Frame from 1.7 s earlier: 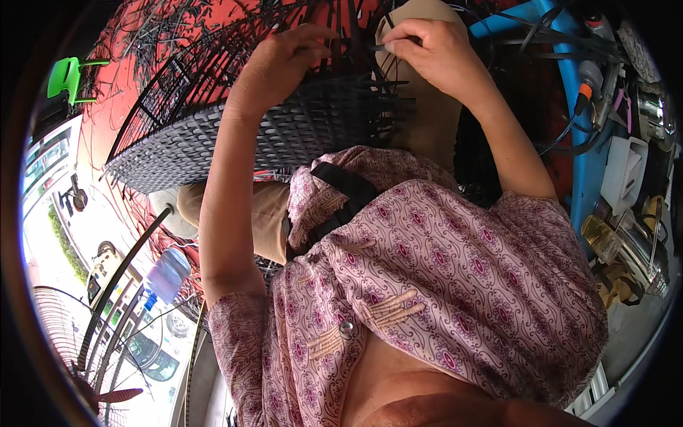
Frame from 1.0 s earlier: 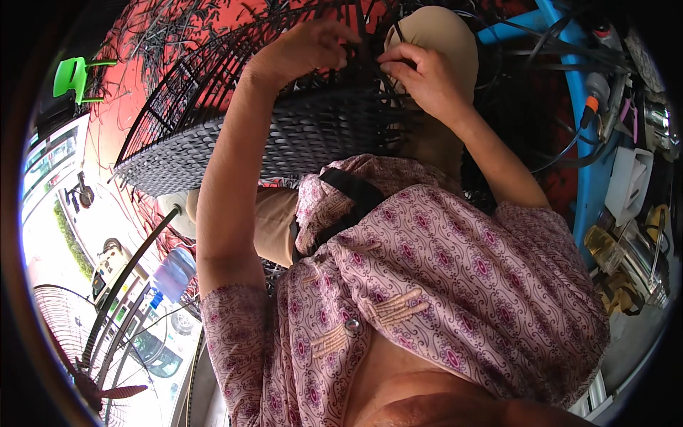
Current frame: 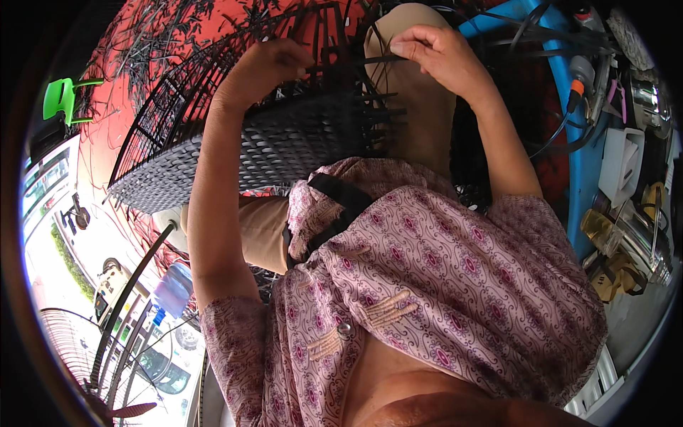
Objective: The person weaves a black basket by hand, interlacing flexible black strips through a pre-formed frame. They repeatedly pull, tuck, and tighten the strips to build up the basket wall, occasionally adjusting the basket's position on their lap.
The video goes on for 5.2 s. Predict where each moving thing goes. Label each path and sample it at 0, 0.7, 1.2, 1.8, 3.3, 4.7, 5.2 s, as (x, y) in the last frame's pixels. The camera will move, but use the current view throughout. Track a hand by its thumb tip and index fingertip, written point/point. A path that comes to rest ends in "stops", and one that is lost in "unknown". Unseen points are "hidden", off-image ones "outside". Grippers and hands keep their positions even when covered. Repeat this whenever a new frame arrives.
black woven basket: (267, 115) (254, 117) (249, 115) (240, 121) (240, 125) (234, 125) (232, 118)
black weaving strip: (357, 62) (337, 66) (334, 72) (325, 76) (304, 87) (292, 90) (288, 97)
left hand: (300, 72)/(307, 63) (277, 62)/(296, 37) (286, 75)/(306, 55) (270, 88)/(279, 78) (236, 95)/(251, 80) (214, 96)/(227, 74) (217, 114)/(225, 94)
right hand: (391, 48)/(392, 46) (370, 64)/(373, 61) (377, 69)/(378, 66) (370, 63)/(372, 66) (360, 66)/(367, 73) (369, 63)/(377, 72) (362, 80)/(371, 85)

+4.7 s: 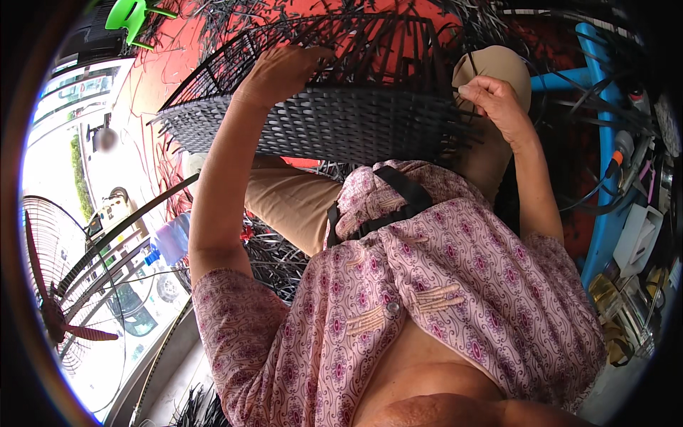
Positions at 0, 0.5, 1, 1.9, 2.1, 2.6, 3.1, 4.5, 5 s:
black weaving strip: (386, 85) (376, 91) (377, 90) (360, 87) (362, 87) (354, 89) (351, 88) (336, 90) (335, 89)
left hand: (310, 64)/(328, 49) (303, 82)/(316, 67) (296, 72)/(304, 70) (281, 66)/(291, 54) (279, 77)/(291, 65) (263, 77)/(270, 70) (265, 77)/(269, 71) (236, 75)/(243, 69) (228, 90)/(244, 72)
right hand: (460, 87)/(463, 97) (446, 101)/(450, 107) (459, 93)/(462, 106) (467, 96)/(466, 102) (465, 97)/(464, 103) (471, 103)/(471, 117) (460, 99)/(461, 103) stops

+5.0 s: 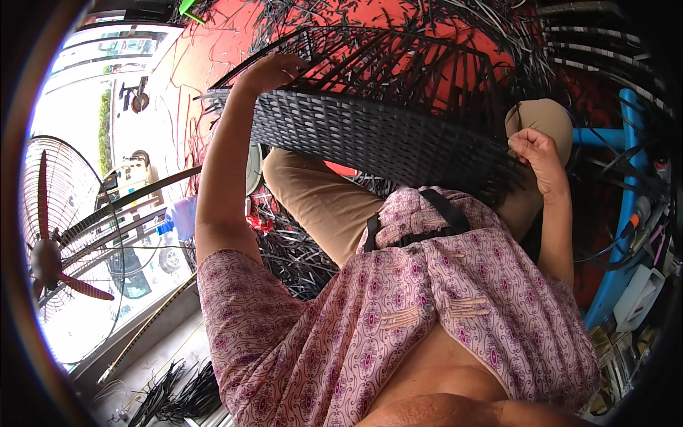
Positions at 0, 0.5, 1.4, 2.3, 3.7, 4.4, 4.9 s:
black woven basket: (371, 108) (370, 107) (364, 107) (363, 106) (362, 104) (372, 101) (358, 104)
black weaving strip: (397, 105) (391, 101) (383, 101) (376, 101) (370, 100) (378, 96) (359, 99)
left hand: (286, 80)/(306, 66) (283, 77)/(289, 69) (280, 76)/(290, 68) (273, 74)/(275, 72) (252, 79)/(257, 70) (262, 71)/(258, 69) (240, 80)/(240, 69)
right hand: (511, 140)/(512, 144) (523, 141)/(524, 151) (510, 134)/(510, 138) (529, 137)/(529, 144) (525, 138)/(530, 151) (516, 133)/(520, 143) (527, 142)/(532, 156)

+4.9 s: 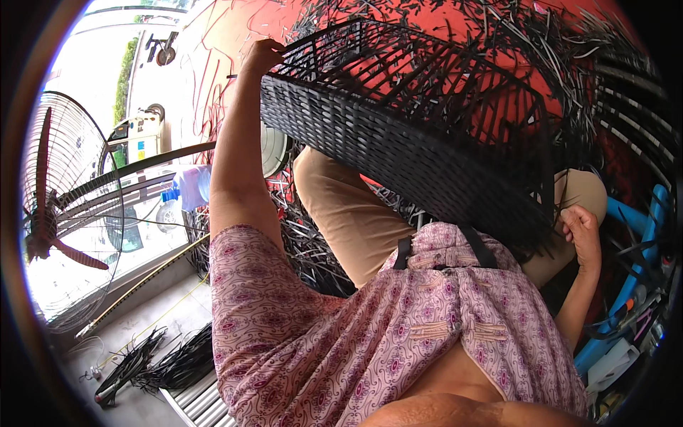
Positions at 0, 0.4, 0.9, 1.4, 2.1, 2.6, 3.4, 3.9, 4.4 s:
black woven basket: (414, 126) (414, 124) (408, 120) (406, 118) (407, 117) (407, 117) (402, 117) stops
black weaving strip: (416, 122) (416, 119) (411, 118) (408, 116) (410, 117) (410, 116) (403, 115) stops
left hand: (283, 62)/(284, 50) (278, 68)/(276, 61) (271, 58)/(268, 46) (265, 65)/(267, 51) (273, 60)/(267, 51) (272, 52)/(272, 49) (271, 54)/(273, 45) (269, 59)/(273, 50) (261, 57)/(263, 52)
right hand: (564, 208)/(564, 222) (561, 202)/(561, 215) (559, 200)/(558, 207) (560, 204)/(560, 206) (568, 212)/(571, 215) (569, 211)/(571, 216) (569, 215)/(572, 218) (569, 213)/(572, 217) (564, 207)/(565, 209)

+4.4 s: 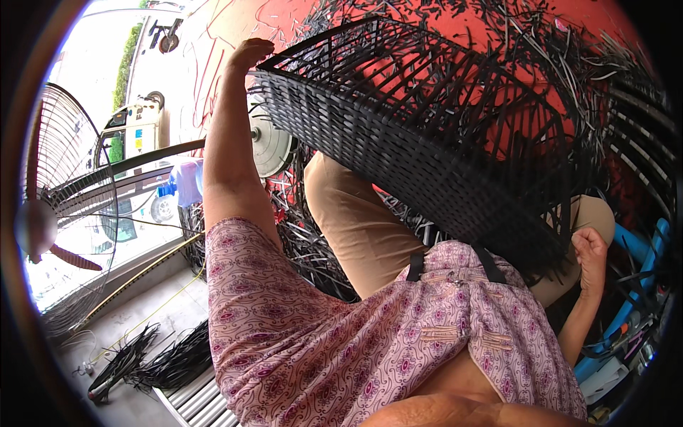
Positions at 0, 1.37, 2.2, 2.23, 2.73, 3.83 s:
black woven basket: (424, 133) (409, 132) (406, 131) (406, 131) (444, 117) (411, 136)
black weaving strip: (425, 131) (404, 122) (403, 118) (403, 118) (435, 124) (407, 115)
left hand: (274, 49)/(277, 44) (254, 51)/(264, 60) (249, 53)/(253, 50) (250, 54)/(250, 50) (266, 64)/(262, 51) (262, 53)/(257, 44)
right hand: (575, 236)/(575, 238) (579, 228)/(581, 233) (579, 230)/(580, 235) (579, 230)/(580, 234) (559, 211)/(563, 223) (560, 215)/(573, 200)

